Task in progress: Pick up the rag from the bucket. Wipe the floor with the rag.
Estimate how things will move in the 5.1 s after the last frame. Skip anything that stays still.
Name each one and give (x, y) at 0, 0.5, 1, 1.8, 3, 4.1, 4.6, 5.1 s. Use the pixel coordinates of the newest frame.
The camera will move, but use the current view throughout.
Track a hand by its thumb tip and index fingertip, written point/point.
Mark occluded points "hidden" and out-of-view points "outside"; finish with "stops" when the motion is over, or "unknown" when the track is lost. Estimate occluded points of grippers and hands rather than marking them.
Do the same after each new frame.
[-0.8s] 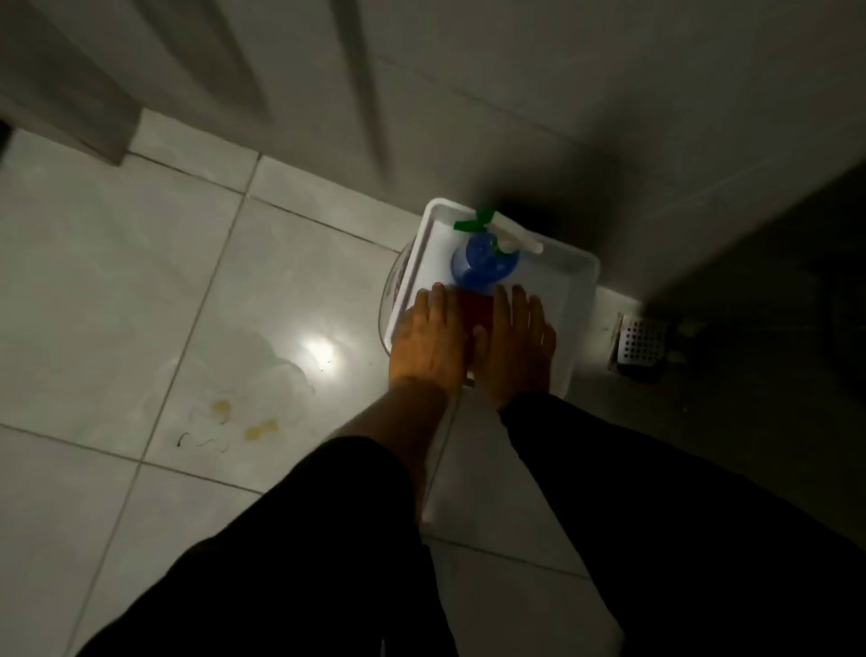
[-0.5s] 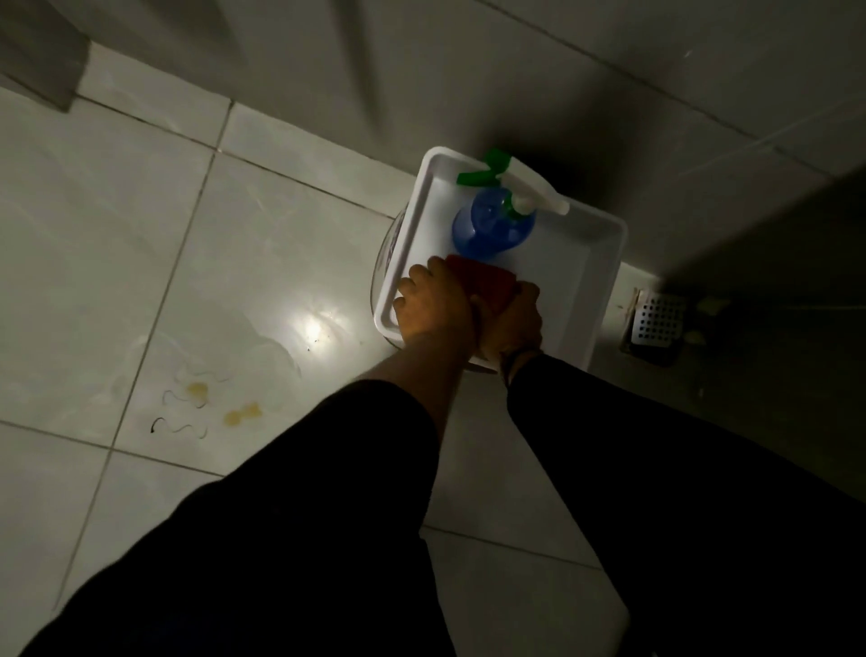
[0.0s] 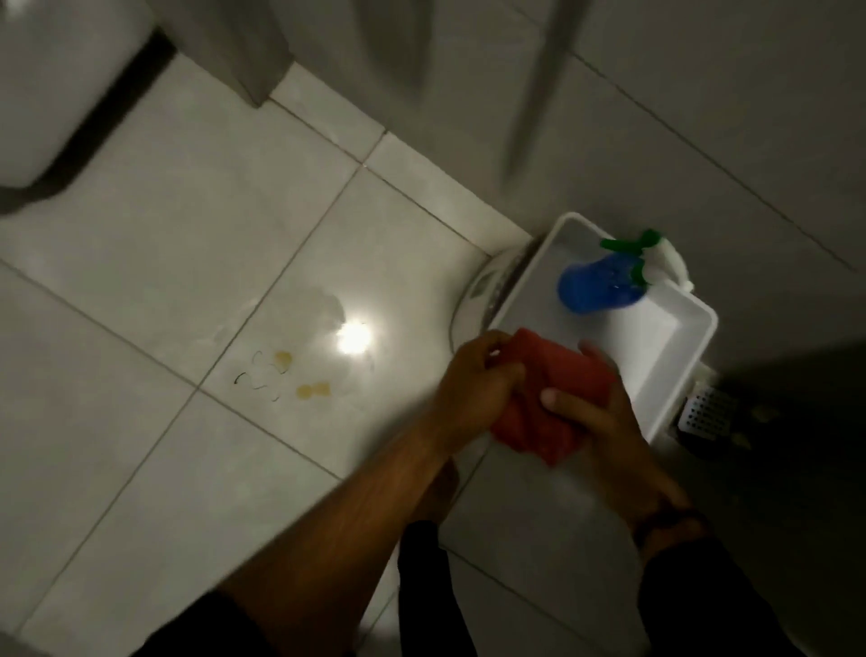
red rag: (548, 393) (299, 391) (270, 342) (234, 408) (300, 316) (270, 354) (314, 437) (347, 433)
left hand: (521, 381)/(533, 364) (243, 430)/(222, 419) (224, 437)/(192, 423) (224, 438)/(193, 422) (224, 440)/(193, 423) (224, 439)/(192, 423) (223, 439)/(192, 423) (256, 440)/(243, 425)
right hand: (543, 393)/(567, 344) (291, 391)/(293, 366) (266, 360)/(257, 322) (238, 431)/(216, 402) (286, 325)/(305, 291) (256, 377)/(264, 342) (306, 456)/(308, 424) (349, 419)/(348, 410)

